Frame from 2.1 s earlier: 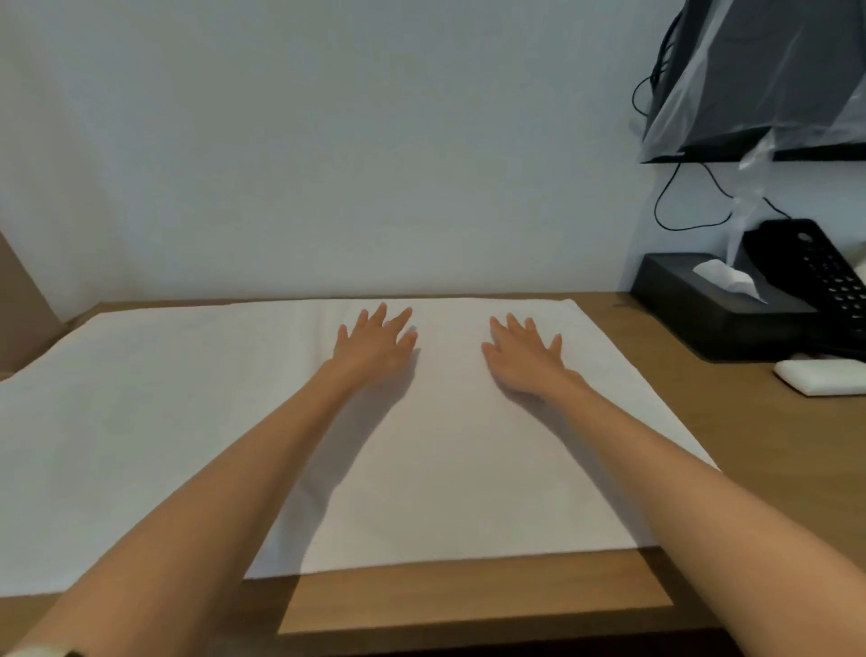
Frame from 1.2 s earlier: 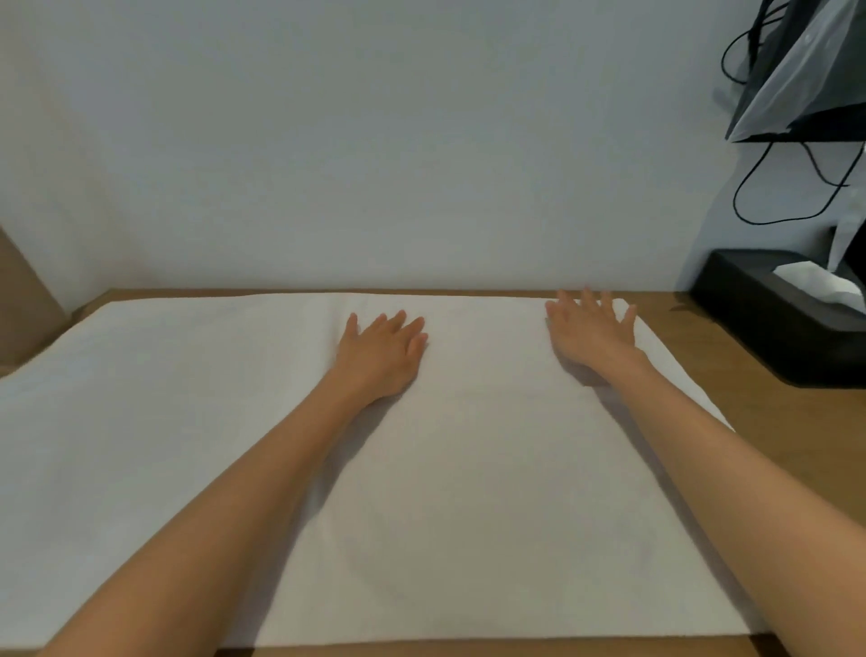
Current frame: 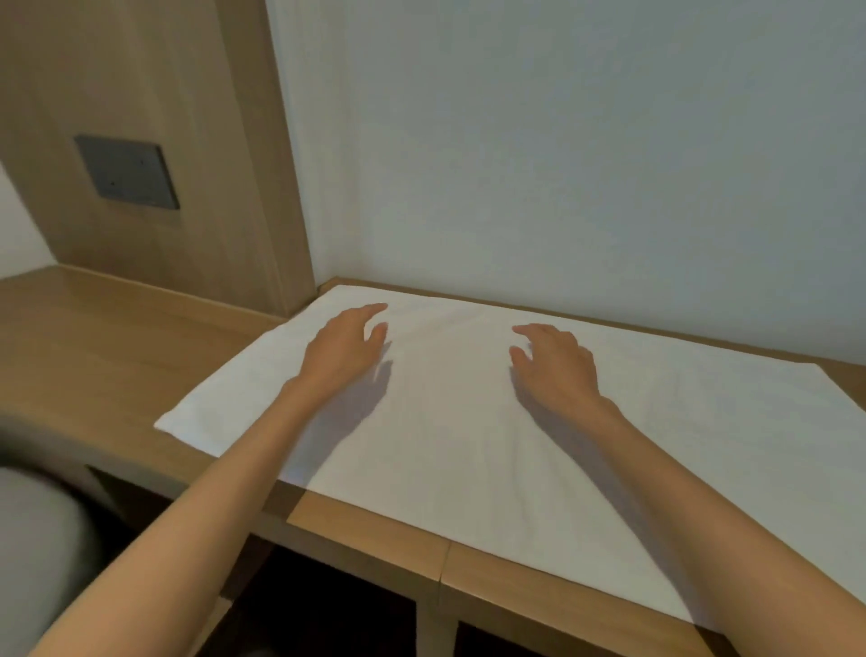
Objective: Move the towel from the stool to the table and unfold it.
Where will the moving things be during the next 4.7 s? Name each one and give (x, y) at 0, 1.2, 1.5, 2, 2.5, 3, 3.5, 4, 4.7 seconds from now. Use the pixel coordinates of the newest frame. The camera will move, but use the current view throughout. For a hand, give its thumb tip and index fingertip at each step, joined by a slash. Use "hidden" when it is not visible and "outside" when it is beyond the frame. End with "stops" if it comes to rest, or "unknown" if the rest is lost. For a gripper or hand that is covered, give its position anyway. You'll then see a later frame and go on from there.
white towel with a small label: (501, 427) (493, 420) (583, 448) (607, 431) (609, 433) (565, 435) (555, 435) (560, 439) (573, 362)
left hand: (385, 320)/(385, 298) (242, 311)/(236, 314) (461, 286)/(454, 289) (712, 505)/(679, 497) (709, 492)/(682, 492) (618, 352)/(620, 378) (568, 301)/(580, 314) (600, 299)/(611, 316) (457, 348)/(475, 352)
right hand: (518, 343)/(515, 325) (413, 358)/(411, 336) (573, 371)/(574, 363) (859, 509)/(846, 501) outside (723, 425)/(714, 392) (621, 317)/(590, 312) (604, 310)/(607, 287) (748, 170)/(748, 176)

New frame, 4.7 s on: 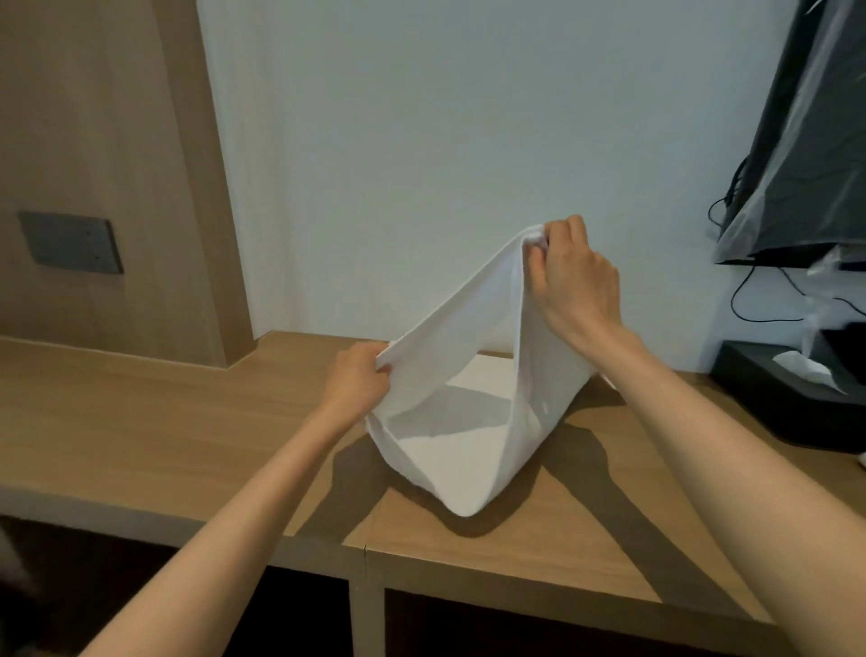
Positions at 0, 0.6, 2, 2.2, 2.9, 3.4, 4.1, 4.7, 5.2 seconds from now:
white towel with a small label: (474, 379) (482, 341) (406, 351) (343, 369) (396, 510) (411, 466) (448, 422) (444, 430) (444, 430)
left hand: (378, 368)/(392, 371) (263, 297)/(278, 296) (141, 144)/(126, 156) outside (249, 334)/(244, 349) (308, 362)/(298, 373) (362, 332)/(349, 336) (422, 368)/(423, 352) (421, 368)/(415, 353)
right hand: (540, 238)/(547, 241) (617, 141)/(624, 145) (634, 102)/(626, 103) (662, 81)/(649, 104) (554, 370)/(551, 354) (529, 378)/(522, 366) (545, 349)/(560, 341) (458, 370)/(466, 354) (532, 377)/(545, 363)

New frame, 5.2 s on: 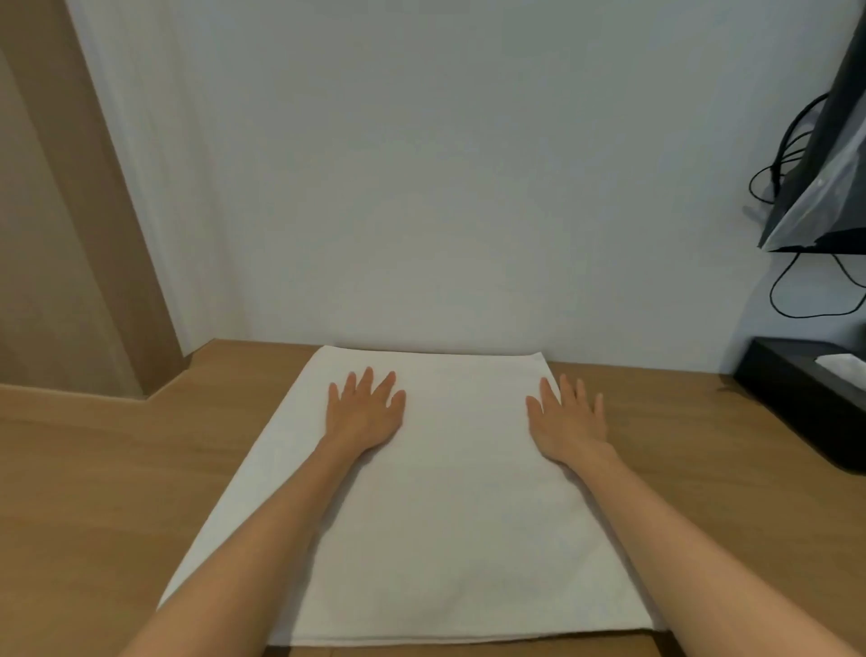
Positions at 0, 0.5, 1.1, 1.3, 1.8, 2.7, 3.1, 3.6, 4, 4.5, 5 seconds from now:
left hand: (396, 391)/(388, 369) (372, 461)/(365, 426) (317, 485)/(311, 443) (303, 486)/(300, 446) (388, 389)/(384, 358) (365, 366)/(342, 348) (352, 361)/(329, 350) (389, 409)/(384, 383) (314, 425)/(307, 399) (267, 465)/(275, 427) outside/(242, 595)
right hand: (533, 397)/(548, 376) (392, 460)/(409, 421) (522, 483)/(559, 449) (540, 479)/(559, 463) (435, 391)/(442, 368) (483, 372)/(495, 355) (493, 372)/(510, 354) (440, 413)/(447, 388) (535, 431)/(544, 407) (543, 457)/(539, 420) outside/(525, 605)

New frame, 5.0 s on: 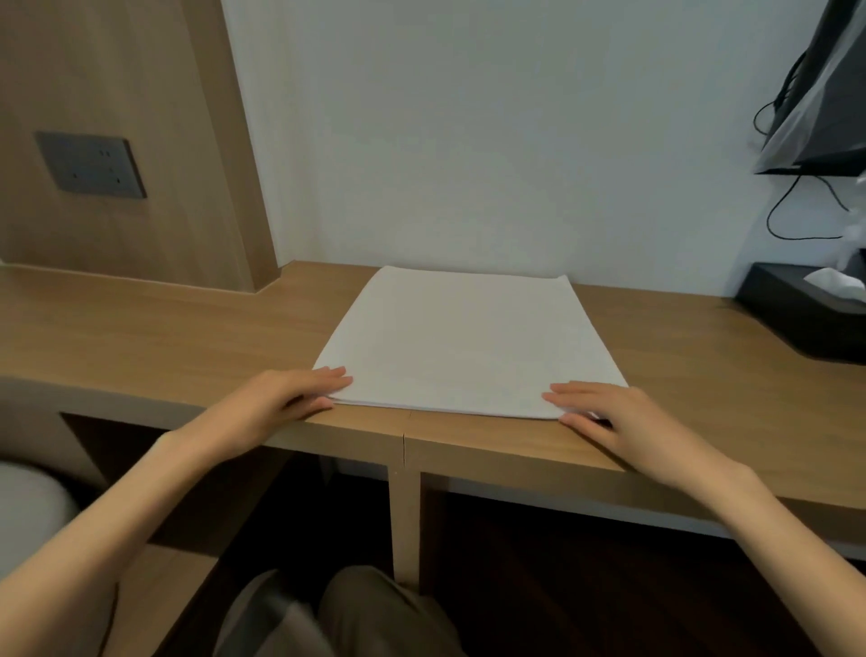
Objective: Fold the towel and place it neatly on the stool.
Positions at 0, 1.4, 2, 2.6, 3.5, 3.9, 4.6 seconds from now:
white towel with a small label: (471, 340) (467, 314) (468, 338) stops
left hand: (329, 405)/(357, 375) (294, 281)/(301, 277) (361, 270)/(356, 291) (376, 267)/(370, 278) (445, 280)/(446, 272) (433, 298)/(432, 285) (392, 302)/(384, 287)
right hand: (560, 417)/(537, 395) (639, 291)/(634, 289) (578, 287)/(575, 296) (577, 291)/(578, 303) (502, 289)/(504, 276) (481, 307)/(489, 293) (524, 308)/(527, 294)

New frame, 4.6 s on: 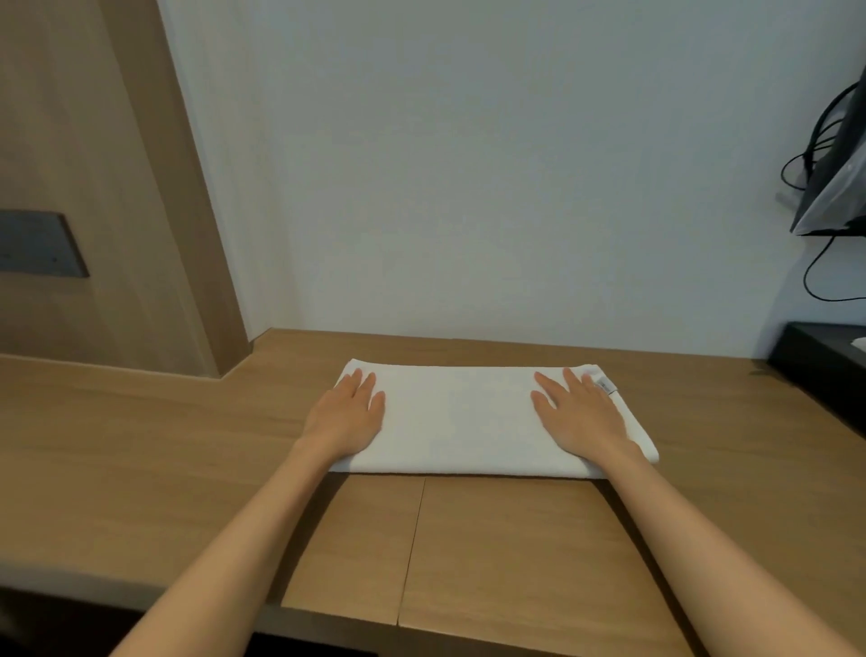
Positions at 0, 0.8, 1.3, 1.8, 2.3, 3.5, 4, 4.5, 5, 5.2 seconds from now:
white towel with a small label: (474, 419) (455, 427) (449, 427) (388, 387) (338, 333) outside outside hidden hidden hidden
left hand: (380, 391)/(370, 369) (319, 421)/(299, 409) (315, 395)/(301, 418) (264, 340)/(258, 359) (184, 269)/(178, 290) outside unknown
right hand: (537, 393)/(537, 371) (580, 393)/(587, 376) (566, 373)/(588, 381) (488, 313)/(499, 323) (454, 247)/(470, 257) (122, 196)/(129, 224) outside outside unknown

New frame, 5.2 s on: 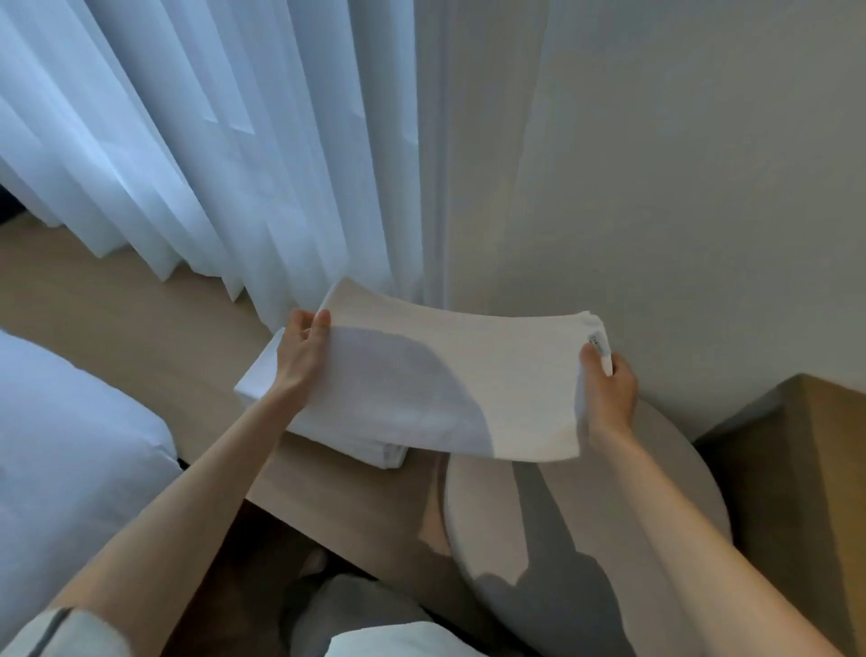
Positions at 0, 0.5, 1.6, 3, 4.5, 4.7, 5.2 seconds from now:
white towel with a small label: (453, 379) (323, 320) (315, 354) (325, 380) stops
left hand: (323, 310)/(320, 329) (226, 253)/(223, 269) (255, 305)/(253, 314) (266, 341)/(256, 356) (269, 348)/(276, 348) (272, 358)/(274, 357) (272, 359)/(276, 357)
right hand: (585, 349)/(579, 362) (439, 313)/(436, 325) (397, 349)/(396, 362) (396, 390)/(409, 392) (380, 385)/(415, 390) (381, 398)/(414, 408) (384, 395)/(411, 401)

